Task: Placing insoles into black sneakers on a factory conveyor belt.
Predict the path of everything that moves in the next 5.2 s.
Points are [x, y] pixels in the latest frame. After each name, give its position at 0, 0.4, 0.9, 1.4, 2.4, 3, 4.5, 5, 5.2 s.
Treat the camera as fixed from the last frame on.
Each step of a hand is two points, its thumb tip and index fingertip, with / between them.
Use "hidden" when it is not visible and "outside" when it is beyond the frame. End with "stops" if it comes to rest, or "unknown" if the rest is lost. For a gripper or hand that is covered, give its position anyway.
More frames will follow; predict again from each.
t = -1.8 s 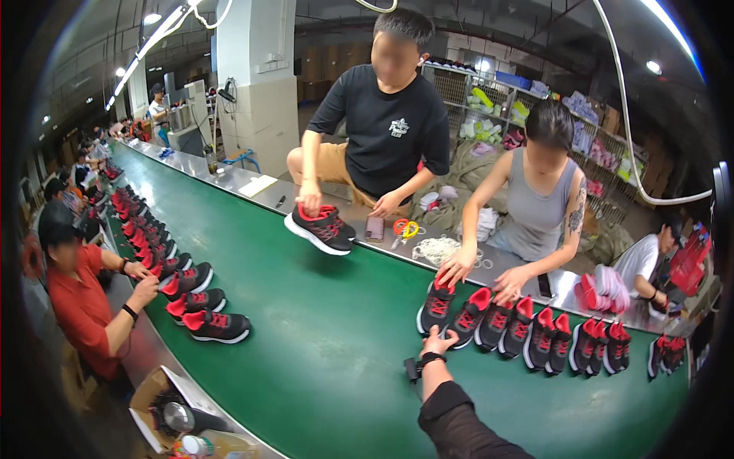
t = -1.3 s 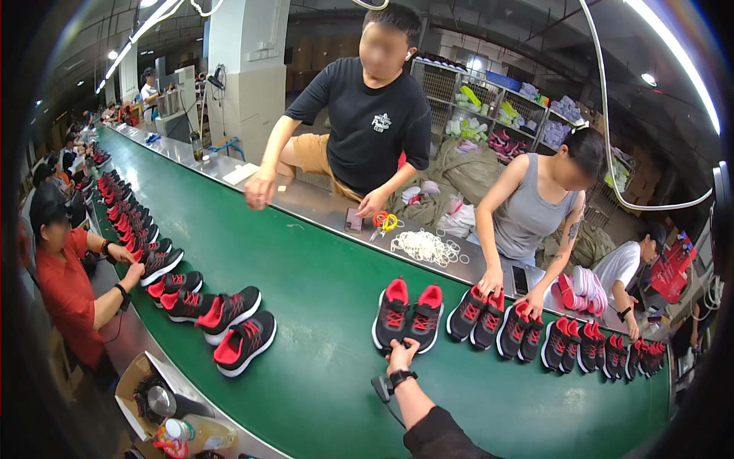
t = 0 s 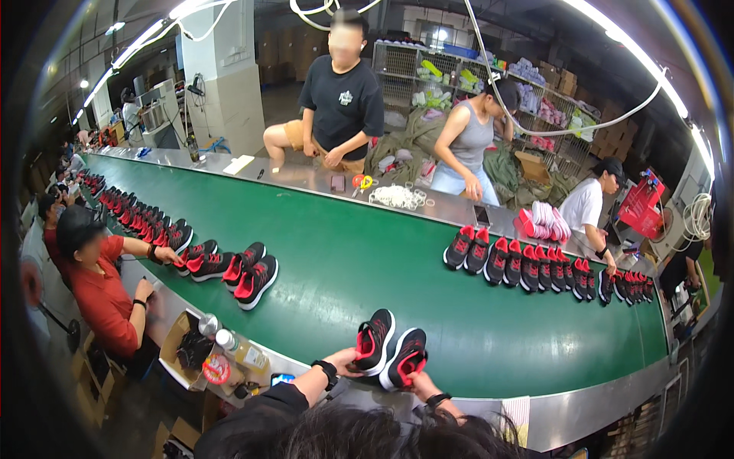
black sneaker with red laces: [373, 342] [372, 374] [355, 412] [342, 413] [237, 311] stops
black sneaker with red laces: [405, 359] [417, 392] [403, 443] [371, 435] [260, 321] stops
left hand: [365, 358]/[368, 351] [351, 390]/[351, 367] [335, 411]/[321, 387] [364, 449]/[365, 429] [333, 340]/[353, 332] [318, 294]/[320, 284] [303, 377]/[303, 374] [288, 370]/[287, 360] [288, 368]/[279, 360]
right hand: [406, 375]/[404, 372] [419, 392]/[425, 371] [409, 420]/[432, 397] [381, 428]/[387, 409] [411, 427]/[411, 427] [417, 426]/[413, 428] [433, 432]/[429, 433] stops

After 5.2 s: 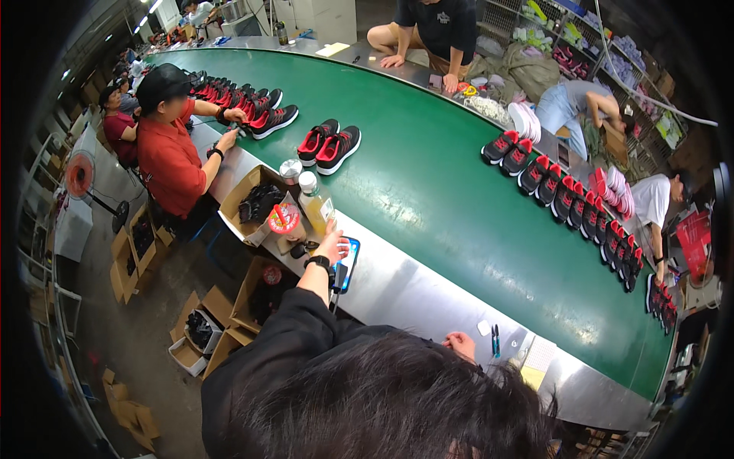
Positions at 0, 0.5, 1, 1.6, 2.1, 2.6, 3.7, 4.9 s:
black sneaker with red laces: [516, 156] [516, 156] [516, 156] [516, 156] [516, 156] [505, 125] [466, 227] [449, 307]
black sneaker with red laces: [499, 147] [499, 147] [499, 147] [499, 147] [499, 147] [487, 116] [490, 240] [493, 327]
left hand: [343, 228]/[335, 221] [340, 220]/[338, 217] [388, 268]/[386, 271] [395, 312]/[397, 312] [410, 253]/[410, 252] [424, 265]/[417, 261] [444, 250]/[441, 244] [409, 319]/[413, 292]
right hand: [451, 335]/[448, 336] [450, 335]/[447, 334] [451, 335]/[447, 335] [454, 332]/[448, 334] [480, 200]/[492, 198] [482, 155]/[495, 160] [469, 265]/[474, 262] [475, 349]/[497, 325]

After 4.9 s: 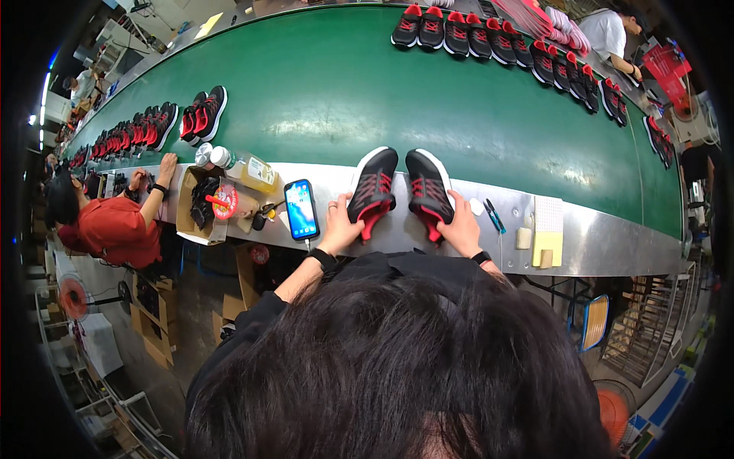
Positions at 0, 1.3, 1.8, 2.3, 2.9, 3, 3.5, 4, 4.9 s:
black sneaker with red laces: [372, 192] [389, 177] [386, 180] stops
left hand: [359, 221]/[349, 193] [409, 233]/[405, 209] [399, 239]/[396, 218] [354, 194]/[354, 197] [348, 189]/[345, 191] [347, 191]/[343, 193] [352, 195]/[348, 195] [358, 193]/[354, 193] [342, 176]/[345, 174]
right hand: [441, 224]/[451, 191] [440, 239]/[442, 238] [457, 256]/[474, 259] [464, 256]/[475, 264] [508, 268]/[504, 275] [513, 259]/[509, 267] [510, 204]/[510, 214] [473, 150]/[479, 159] [507, 259]/[515, 266]

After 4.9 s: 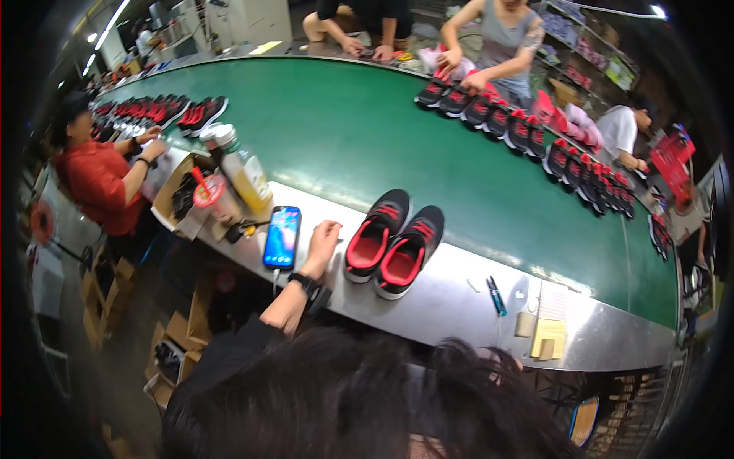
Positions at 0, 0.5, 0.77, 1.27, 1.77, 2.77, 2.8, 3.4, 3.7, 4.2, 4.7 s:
black sneaker with red laces: [376, 234] [381, 248] [384, 241] [387, 249] [387, 249] [389, 244] [390, 244] [437, 179] [427, 182] [422, 178] [420, 171]
black sneaker with red laces: [409, 251] [418, 257] [419, 251] [424, 258] [424, 258] [425, 253] [424, 253] [470, 188] [455, 191] [451, 186] [447, 181]
left hand: [336, 224]/[339, 224] [369, 278]/[356, 250] [371, 272]/[378, 250] [395, 188]/[390, 180] outside [385, 251]/[388, 248] [386, 249]/[389, 246] [438, 175]/[441, 170] [432, 183]/[431, 178] [424, 201]/[430, 185] [427, 186]/[432, 177]
right hand: [499, 352]/[507, 361] [412, 277]/[421, 260] [420, 269]/[420, 257] [453, 225]/[457, 222] unknown

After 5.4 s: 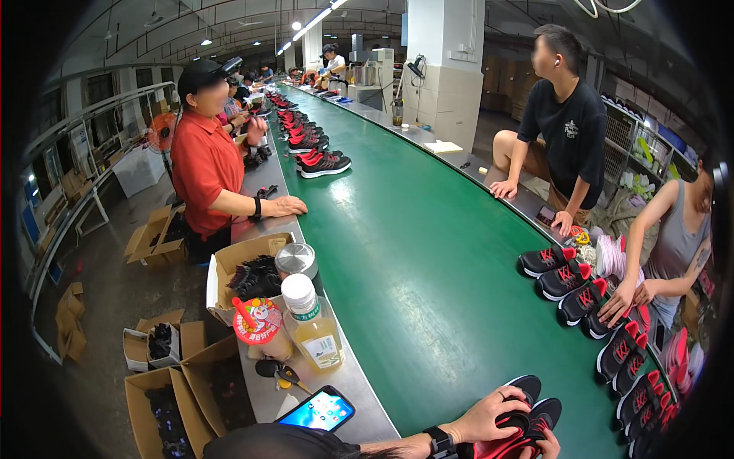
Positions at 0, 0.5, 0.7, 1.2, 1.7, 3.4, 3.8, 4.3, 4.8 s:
black sneaker with red laces: [508, 413] [509, 419] [507, 418] [511, 420] [513, 420] [511, 416] [522, 419] [525, 417] [520, 411]
black sneaker with red laces: [538, 427] [539, 433] [537, 431] [541, 432] [546, 431] [534, 433] [542, 440] [555, 427] [551, 422]
left hand: [516, 424]/[527, 405] [517, 430]/[529, 412] [517, 424]/[527, 407] [521, 427]/[529, 411] [523, 434]/[532, 417] [516, 422]/[507, 393] [520, 421]/[516, 395] [521, 423]/[519, 401] [510, 429]/[512, 398]
right hand: [533, 446]/[541, 440] [532, 452]/[542, 443] [534, 449]/[546, 439] [539, 451]/[547, 445] [546, 453]/[552, 447] [524, 457]/[545, 445] [543, 456]/[552, 447] [544, 458]/[552, 448] [538, 455]/[548, 443]

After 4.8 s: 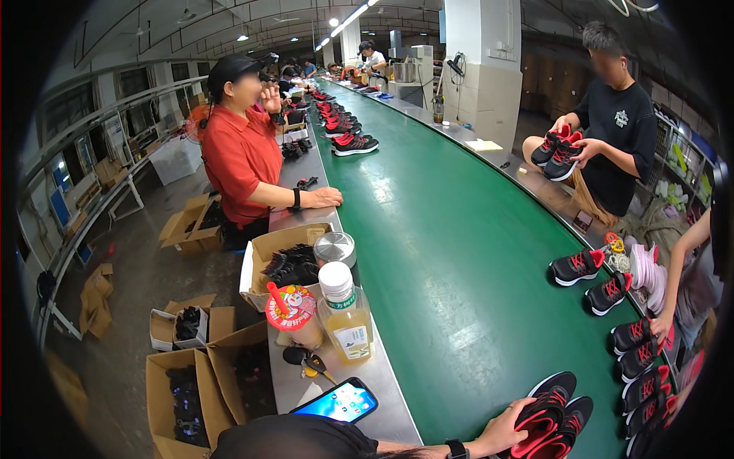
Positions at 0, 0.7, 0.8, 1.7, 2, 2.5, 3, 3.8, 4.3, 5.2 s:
black sneaker with red laces: [539, 414] [552, 418] [553, 420] [550, 428] [552, 431] [544, 431] [549, 428] [547, 426] [545, 423] [574, 445]
black sneaker with red laces: [567, 429] [582, 433] [583, 434] [564, 454] [566, 456] [557, 455] [562, 452] [558, 450] [560, 449] outside
left hand: [527, 432]/[533, 400] [524, 438]/[547, 403] [525, 441]/[548, 407] [521, 450]/[541, 414] [523, 450]/[543, 414] [519, 448]/[538, 416] [527, 441]/[541, 411] [524, 440]/[542, 407] [528, 427]/[541, 402] [556, 458]/[572, 430]
right hand: outside/[561, 451] outside/[577, 458] outside/[578, 458] outside outside outside outside outside unknown

